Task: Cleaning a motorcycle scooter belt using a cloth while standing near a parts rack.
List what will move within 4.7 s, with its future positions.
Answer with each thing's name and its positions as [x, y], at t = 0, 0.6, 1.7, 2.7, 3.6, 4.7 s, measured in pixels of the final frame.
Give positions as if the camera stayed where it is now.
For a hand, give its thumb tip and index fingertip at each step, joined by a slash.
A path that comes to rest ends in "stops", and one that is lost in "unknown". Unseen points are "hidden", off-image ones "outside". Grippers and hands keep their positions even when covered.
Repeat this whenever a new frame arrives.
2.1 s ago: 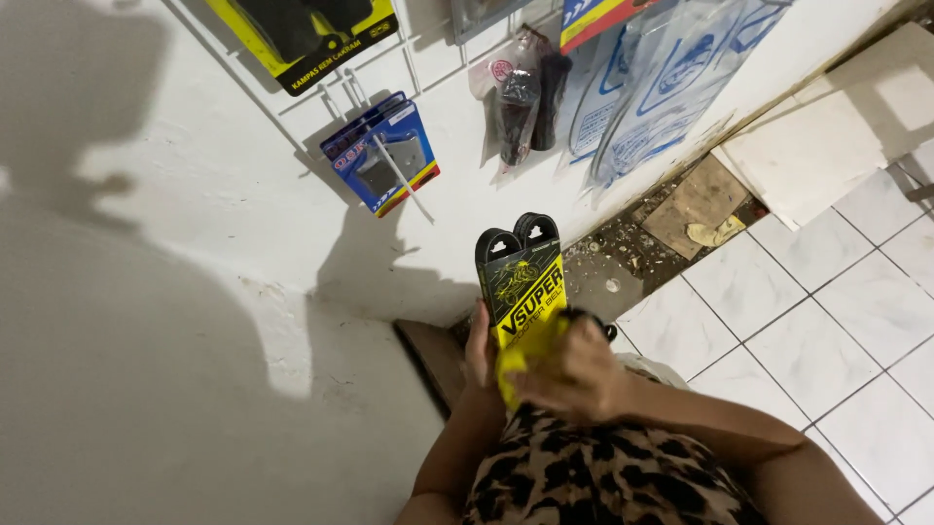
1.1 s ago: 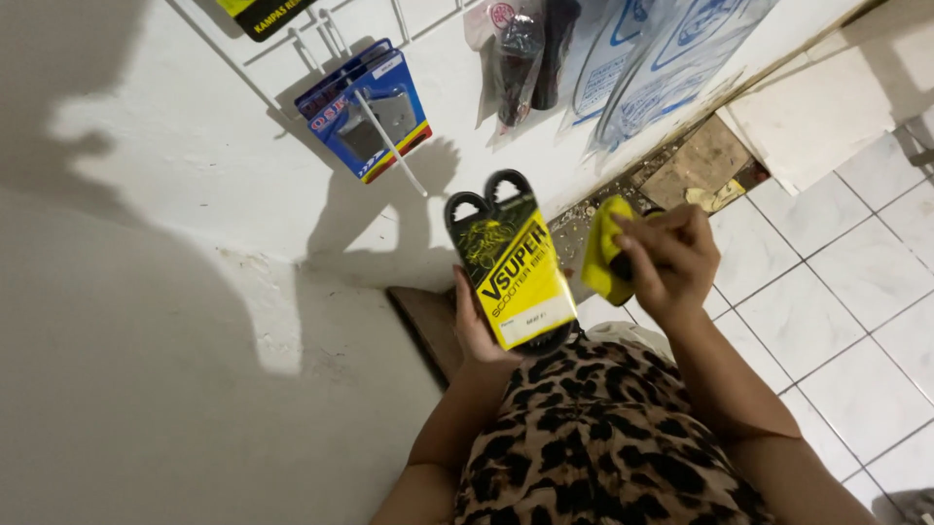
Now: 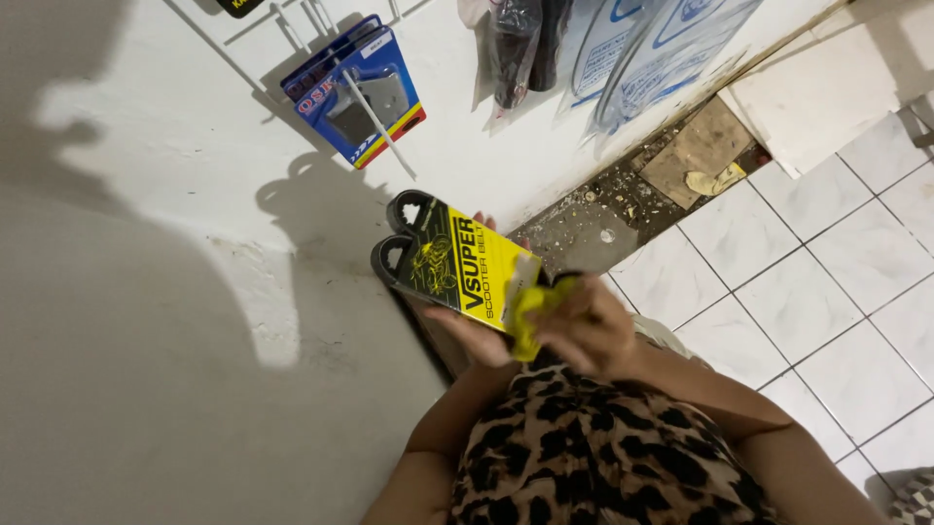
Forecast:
yellow cloth with black trim: [534, 314] [553, 282] [547, 309] [542, 321] [545, 300] [528, 351]
left hand: [415, 311]/[448, 228] [420, 321]/[443, 239] [414, 315]/[444, 230] [417, 316]/[437, 234] [414, 314]/[430, 237] [429, 322]/[460, 233]
right hand: [534, 331]/[531, 322] [560, 273]/[556, 257] [524, 354]/[521, 306] [532, 363]/[519, 313] [550, 329]/[544, 288] [529, 379]/[523, 348]

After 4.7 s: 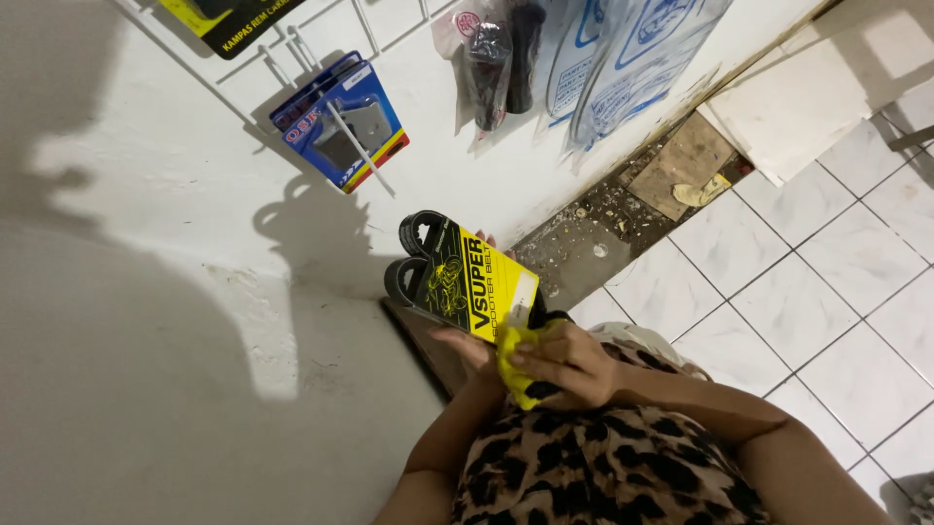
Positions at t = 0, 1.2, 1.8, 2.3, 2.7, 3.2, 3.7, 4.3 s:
scooter belt in yellow and black sleeve: [464, 284] [505, 281] [531, 289] [546, 316] [543, 311] [550, 285] [551, 302] [539, 298]
yellow cloth with black trim: [522, 363] [532, 307] [544, 281] [560, 274] [574, 263] [560, 295] [606, 250] [622, 235]
left hand: [424, 339]/[452, 251] [471, 334]/[507, 296] [506, 317]/[531, 295] [531, 319]/[542, 317] [525, 317]/[550, 321] [543, 319]/[550, 307] [504, 315]/[537, 305] [469, 274]/[549, 275]
right hand: [525, 391]/[517, 361] [533, 352]/[534, 315] [546, 323]/[548, 284] [551, 304]/[574, 272] [543, 290]/[566, 265] [569, 331]/[565, 300] [601, 253]/[627, 247] [619, 204]/[645, 210]

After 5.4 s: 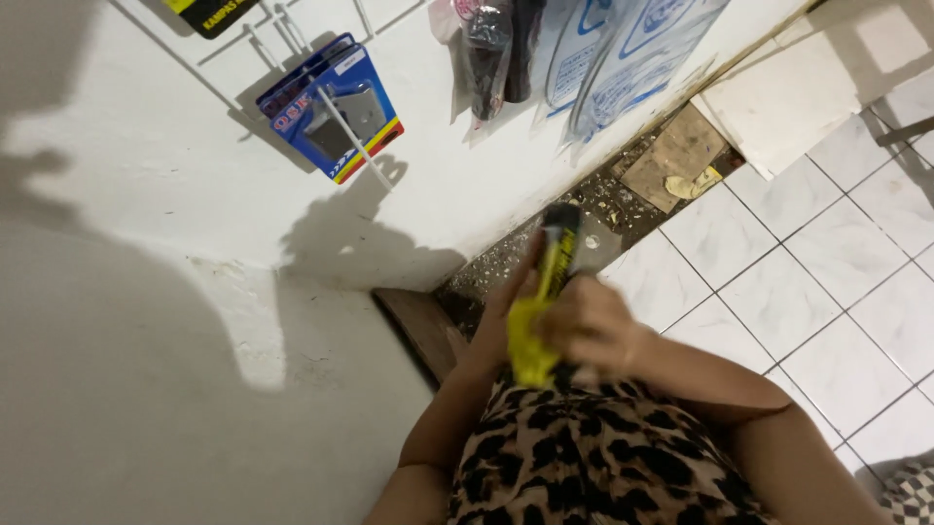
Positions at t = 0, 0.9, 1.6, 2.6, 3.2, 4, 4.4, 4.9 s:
scooter belt in yellow and black sleeve: [552, 277] [557, 282] [559, 315] [567, 313] [564, 328] [526, 273] [506, 265] [499, 270]
yellow cloth with black trim: [533, 341] [550, 331] [631, 275] [620, 270] [611, 282] [527, 348] [532, 342] [542, 335]
left hand: [552, 277]/[555, 229] [540, 302]/[548, 247] [563, 332]/[551, 268] [563, 327]/[552, 265] [560, 320]/[549, 263] [521, 243]/[518, 300] [475, 252]/[527, 266] [466, 253]/[515, 257]
right hand: [574, 363]/[542, 344] [569, 373]/[554, 341] [585, 245]/[586, 234] [600, 266]/[597, 255] [585, 299]/[585, 265] [513, 373]/[498, 351] [504, 368]/[489, 363] [512, 361]/[497, 363]

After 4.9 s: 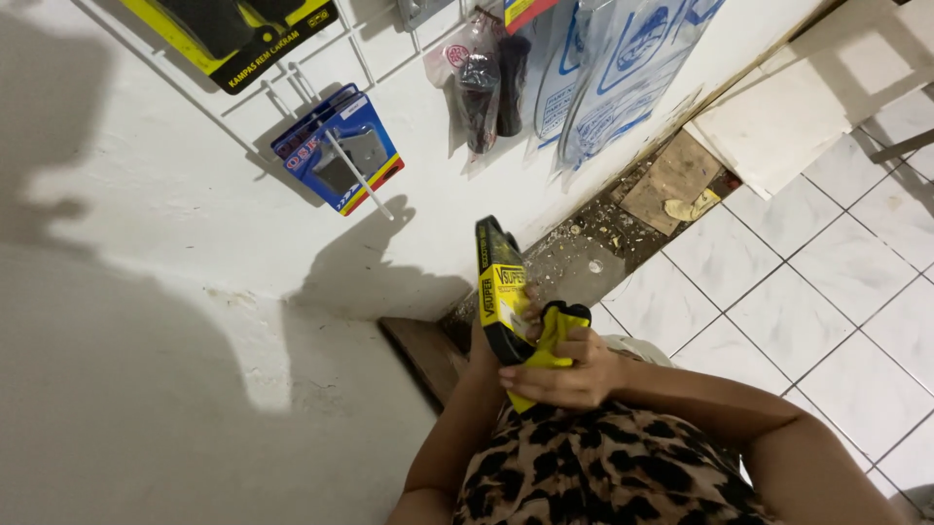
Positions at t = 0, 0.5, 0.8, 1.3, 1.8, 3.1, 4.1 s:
scooter belt in yellow and black sleeve: [504, 293] [551, 321] [547, 326] [576, 359] [577, 369] [565, 346] [546, 297]
yellow cloth with black trim: [546, 354] [591, 305] [597, 324] [631, 311] [575, 291] [635, 309] [596, 261]
left hand: [471, 278]/[519, 280] [540, 308]/[521, 250] [539, 321]/[514, 266] [563, 361]/[540, 301] [567, 381]/[560, 314] [558, 343]/[534, 299] [531, 325]/[524, 281]
right hand: [518, 381]/[503, 384] [572, 315]/[563, 288] [591, 353]/[590, 330] [603, 320]/[595, 300] [567, 292]/[556, 286] [632, 326]/[609, 311] [583, 265]/[583, 236]

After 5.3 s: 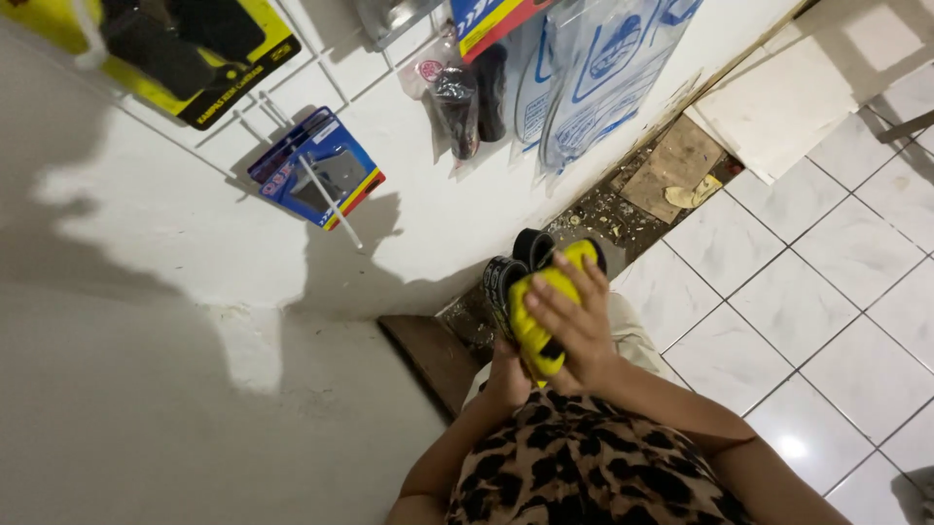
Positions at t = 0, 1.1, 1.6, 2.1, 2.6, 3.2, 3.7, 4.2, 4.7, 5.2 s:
scooter belt in yellow and black sleeve: [520, 295] [518, 281] [507, 301] [519, 314] [518, 316] [532, 317] [519, 289] [532, 321] [506, 309] [508, 288]
yellow cloth with black trim: [549, 305] [522, 313] [531, 292] [542, 280] [545, 279] [568, 268] [544, 305] [557, 278] [537, 286] [527, 335]
left hand: [510, 331]/[536, 292] [482, 327]/[520, 301] [482, 321]/[515, 311] [490, 326]/[523, 295] [491, 337]/[520, 303] [497, 339]/[512, 302] [518, 334]/[542, 291] [497, 351]/[510, 317] [513, 339]/[511, 306] [461, 317]/[517, 307]
right hand: [534, 353]/[520, 297] [498, 362]/[482, 320] [521, 349]/[500, 292] [522, 332]/[509, 269] [531, 328]/[522, 270] [568, 307]/[559, 251] [516, 359]/[510, 312] [557, 304]/[557, 250] [518, 327]/[512, 277] [522, 402]/[492, 361]

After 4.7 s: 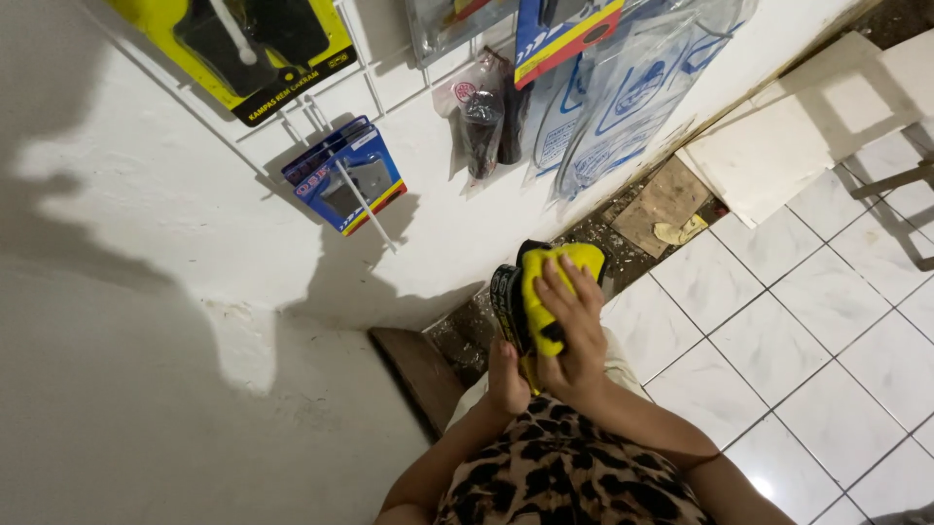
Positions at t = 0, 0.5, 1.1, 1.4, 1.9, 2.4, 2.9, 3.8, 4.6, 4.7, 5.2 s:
scooter belt in yellow and black sleeve: [518, 314] [513, 295] [501, 285] [489, 283] [468, 284] [467, 286] [461, 289] [505, 297] [512, 312] [511, 298] [503, 291]
yellow cloth with black trim: [556, 292] [538, 341] [533, 337] [527, 345] [516, 359] [521, 344] [523, 342] [541, 333] [560, 300] [550, 316] [543, 321]
left hand: [523, 344]/[524, 311] [465, 320]/[522, 314] [455, 305]/[517, 291] [443, 303]/[510, 295] [423, 301]/[487, 290] [426, 311]/[455, 288] [425, 313]/[448, 289] [457, 317]/[504, 309] [474, 313]/[519, 299] [469, 312]/[508, 305] [450, 303]/[499, 288]
right hand: [534, 331]/[531, 281] [530, 408]/[500, 365] [523, 396]/[494, 361] [521, 408]/[489, 372] [517, 421]/[480, 380] [520, 411]/[488, 374] [520, 405]/[491, 366] [528, 402]/[492, 362] [541, 365]/[519, 297] [526, 387]/[501, 331] [530, 388]/[499, 334]

